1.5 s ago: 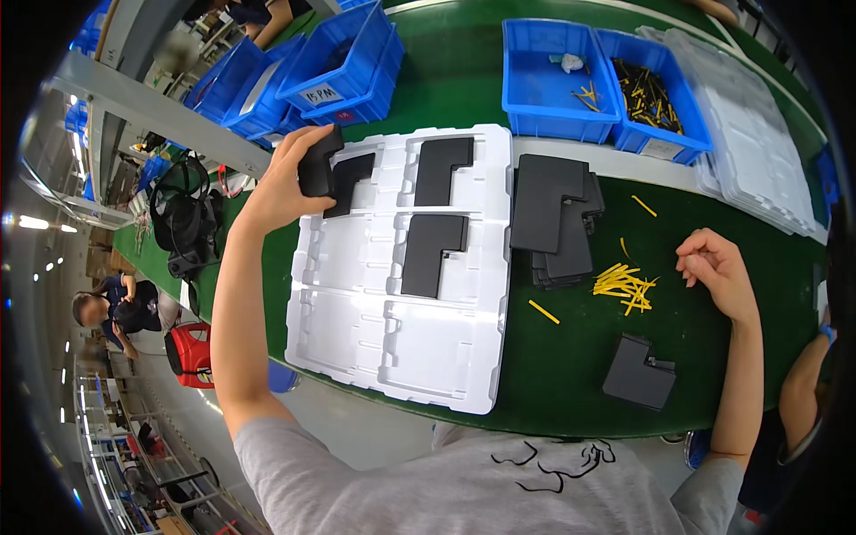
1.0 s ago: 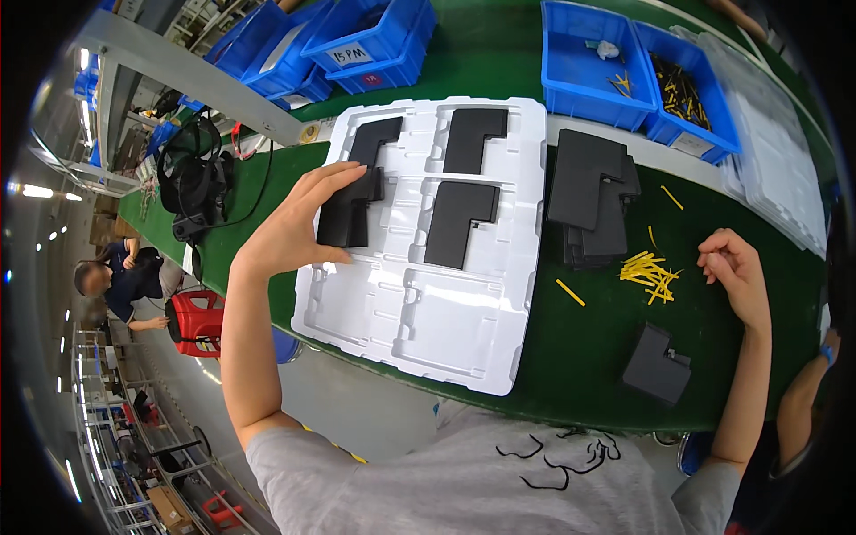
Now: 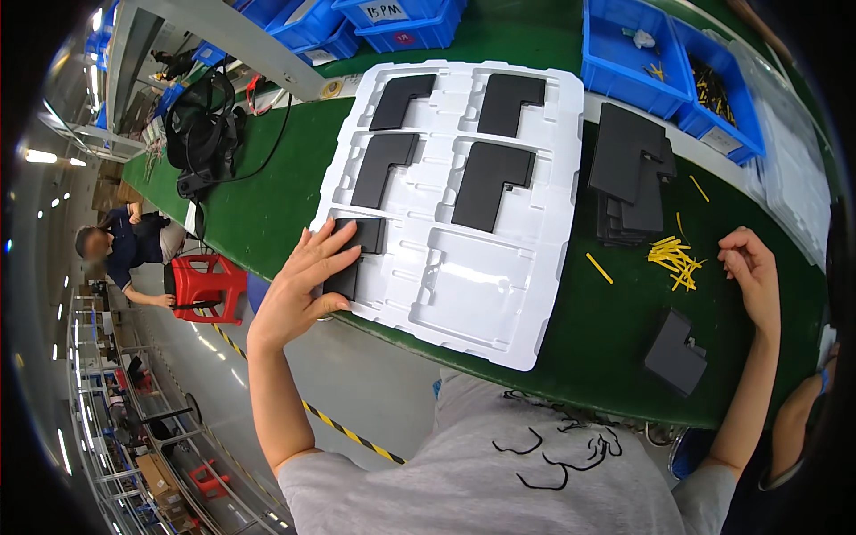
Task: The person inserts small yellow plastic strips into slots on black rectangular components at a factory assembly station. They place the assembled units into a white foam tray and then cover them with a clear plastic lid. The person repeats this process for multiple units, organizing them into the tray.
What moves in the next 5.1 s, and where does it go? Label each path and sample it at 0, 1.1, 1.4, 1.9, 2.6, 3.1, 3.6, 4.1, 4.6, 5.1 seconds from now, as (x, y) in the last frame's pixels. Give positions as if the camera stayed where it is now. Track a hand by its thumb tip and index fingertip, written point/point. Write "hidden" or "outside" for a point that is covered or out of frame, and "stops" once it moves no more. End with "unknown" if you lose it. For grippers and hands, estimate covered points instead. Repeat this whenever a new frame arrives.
black L-shaped component: (622, 147) (622, 147) (622, 147) (620, 148) (454, 280) (468, 279) (475, 285) stops
white plastic tray: (782, 144) (782, 144) (782, 144) (782, 144) (782, 144) (785, 140) (786, 132) (799, 132) (793, 134) hidden
left hand: (357, 312)/(360, 248) (388, 214)/(378, 156) (395, 163)/(383, 113) (589, 212)/(635, 104) (434, 331)/(478, 248) (450, 343)/(464, 291) (457, 352)/(465, 292) (458, 352)/(451, 294) (468, 346)/(453, 288) (543, 335)/(557, 276)
right hand: (726, 253)/(723, 249) (725, 259)/(722, 253) (724, 259)/(721, 253) (721, 260)/(718, 253) (809, 229)/(813, 206) (812, 232)/(814, 221) (816, 219)/(818, 203) unknown

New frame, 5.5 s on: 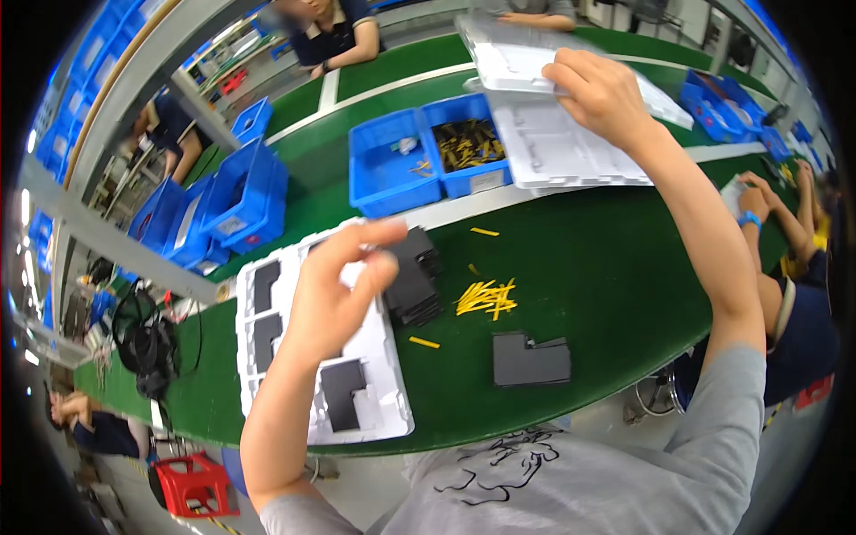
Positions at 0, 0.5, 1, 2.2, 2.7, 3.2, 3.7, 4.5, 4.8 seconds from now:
white plastic tray: (555, 64) (279, 268) (297, 348) (310, 340) stops
black L-shaped component: (411, 270) (411, 270) (411, 270) (413, 280) (390, 268) (311, 258) (281, 264) (245, 324) (252, 343)
left hand: (394, 264)/(390, 225) (216, 356)/(201, 338) (232, 394)/(217, 375) (407, 322)/(416, 229) (382, 305)/(390, 211) (312, 294)/(324, 222) (293, 304)/(285, 232) (255, 357)/(251, 296) (262, 382)/(255, 317)
right hand: (556, 96)/(551, 87) (464, 332)/(449, 341) (541, 234)/(525, 221) (527, 244)/(518, 233) (532, 239)/(525, 228) (531, 236)/(524, 226) stops

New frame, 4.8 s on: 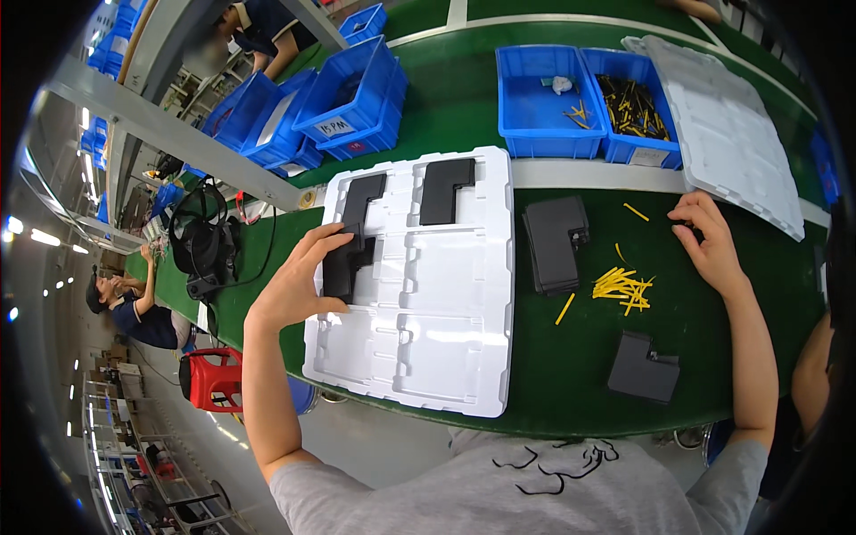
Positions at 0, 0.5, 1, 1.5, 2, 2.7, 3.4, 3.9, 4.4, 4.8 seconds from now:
black L-shaped component: (443, 187) (443, 187) (443, 187) (443, 187) (443, 183) (436, 261) stops
black L-shaped component: (340, 265) (334, 334) (345, 334) hidden hidden (339, 335) stops
black L-shaped component: (555, 237) (555, 237) (555, 237) (555, 237) (555, 237) (555, 237) (555, 237) (555, 237) (547, 238) (496, 272)
left hand: (340, 309)/(350, 236) (343, 382)/(339, 312) (338, 368)/(345, 340) (430, 213)/(409, 181) (445, 213)/(419, 162) (444, 291)/(422, 246) (460, 336)/(428, 251) (515, 279)/(510, 201) (533, 295)/(549, 206) (488, 333)/(506, 243)
right hand: (680, 232)/(677, 220) (682, 230)/(680, 217) (684, 229)/(681, 219) (680, 240)/(680, 228) (674, 248)/(674, 241) (702, 227)/(706, 223) (710, 219)/(716, 216) (719, 209)/(724, 192) (708, 203)/(716, 179) (716, 198)/(719, 174)

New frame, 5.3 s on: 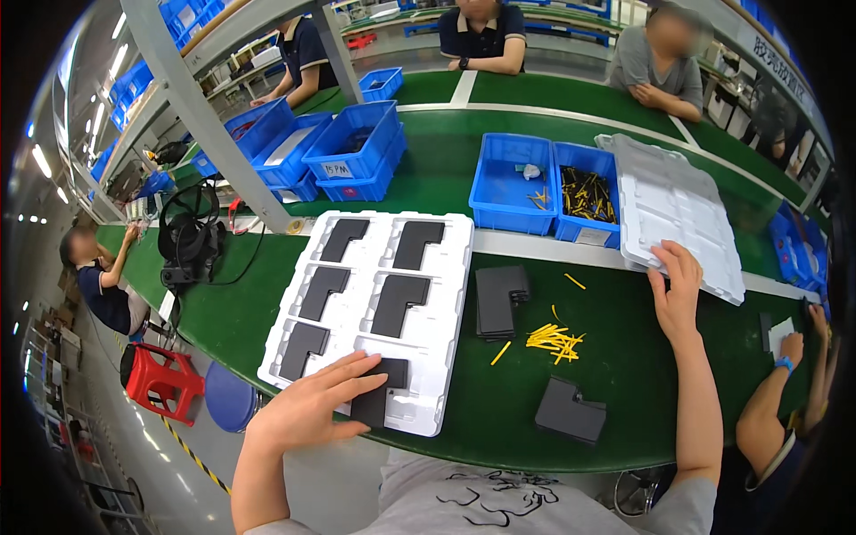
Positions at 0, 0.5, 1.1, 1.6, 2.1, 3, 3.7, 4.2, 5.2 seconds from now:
black L-shaped component: (376, 385) (386, 371) (382, 367) (382, 367) (382, 367) (382, 367) (382, 367) hidden hidden
white plastic tray: (673, 211) (676, 213) (674, 211) (677, 216) (677, 217) (629, 221) (471, 218) (342, 320) (371, 307)
left hand: (361, 426)/(382, 379) (373, 404)/(388, 371) (109, 491)/(119, 465) unknown
right hand: (655, 272)/(658, 251) (655, 273)/(659, 253) (656, 271)/(659, 253) (661, 272)/(666, 252) (669, 271)/(673, 260) (624, 310)/(634, 293) (657, 323)/(673, 280) (646, 295)/(653, 264) (632, 294)/(637, 273)

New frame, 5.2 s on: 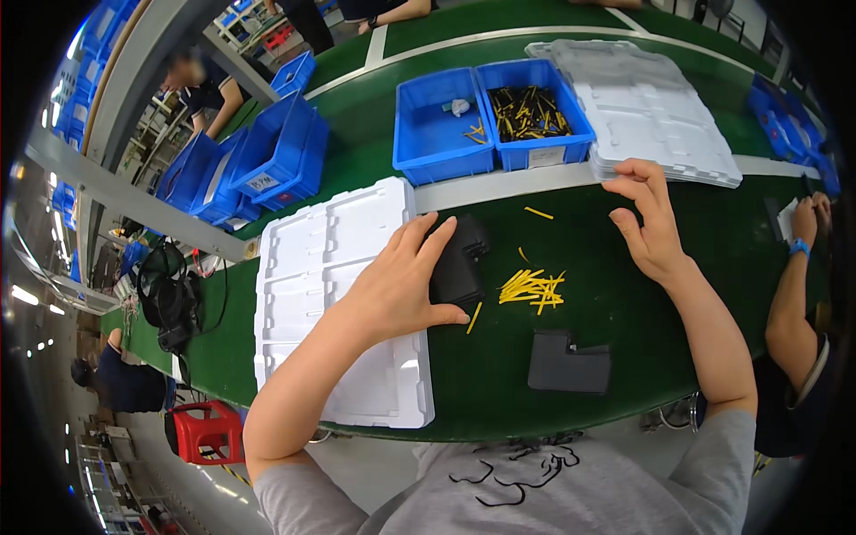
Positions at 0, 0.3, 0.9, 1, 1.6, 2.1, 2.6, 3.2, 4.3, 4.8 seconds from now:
black L-shaped component: (456, 258) (461, 264) (435, 244) (406, 226) (347, 221) (279, 242) (272, 310) (272, 367) (287, 369) (287, 369)
left hand: (451, 309)/(450, 222) (459, 307)/(468, 217) (441, 282)/(442, 187) (415, 272)/(412, 174) (344, 251)/(362, 182) (280, 275)/(289, 212) (281, 353)/(268, 269) (290, 413)/(267, 333) (296, 351)/(278, 311) (401, 340)/(391, 270)
right hand: (610, 214)/(610, 187) (594, 224)/(592, 195) (603, 232)/(593, 171) (589, 246)/(568, 191) (596, 236)/(582, 185) (596, 234)/(582, 186) (597, 236)/(581, 190) (606, 230)/(589, 188) (602, 233)/(584, 192) (595, 236)/(580, 198)

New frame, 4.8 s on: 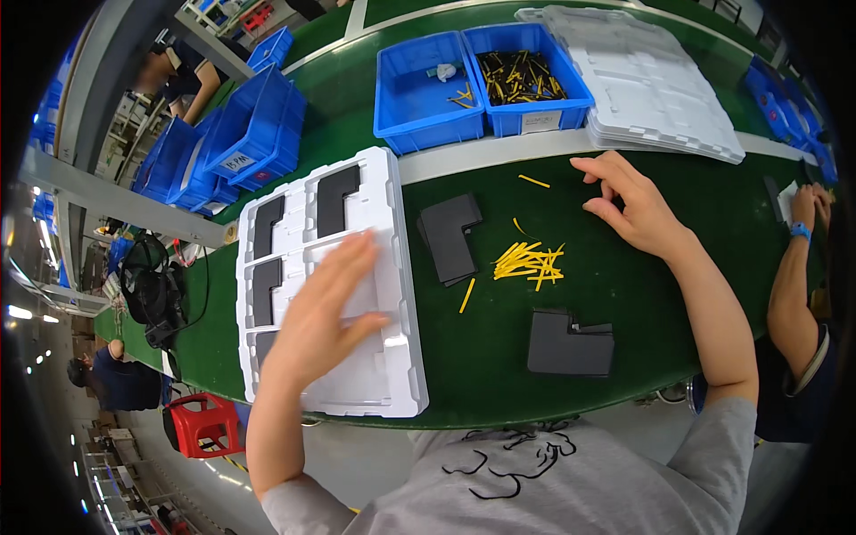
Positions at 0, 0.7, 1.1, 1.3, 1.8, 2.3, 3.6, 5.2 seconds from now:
black L-shaped component: (449, 233) (455, 236) (460, 253) (459, 242) (335, 267) (319, 281) (356, 380) (356, 380)
white plastic tray: (642, 80) (642, 80) (642, 80) (642, 80) (642, 80) (642, 80) (643, 80) (452, 152)
left hand: (386, 322)/(372, 247) (432, 277)/(461, 193) (429, 285)/(474, 201) (424, 275)/(470, 193) (316, 310)/(340, 222) (307, 318)/(324, 237) (372, 418)/(341, 351) (389, 277)/(380, 213)
right hand: (591, 207)/(575, 165) (585, 208)/(569, 169) (585, 209)/(572, 171) (582, 207)/(568, 169) (586, 207)/(570, 174) (589, 207)/(573, 172) (668, 138)/(668, 116) (561, 270)/(540, 261)

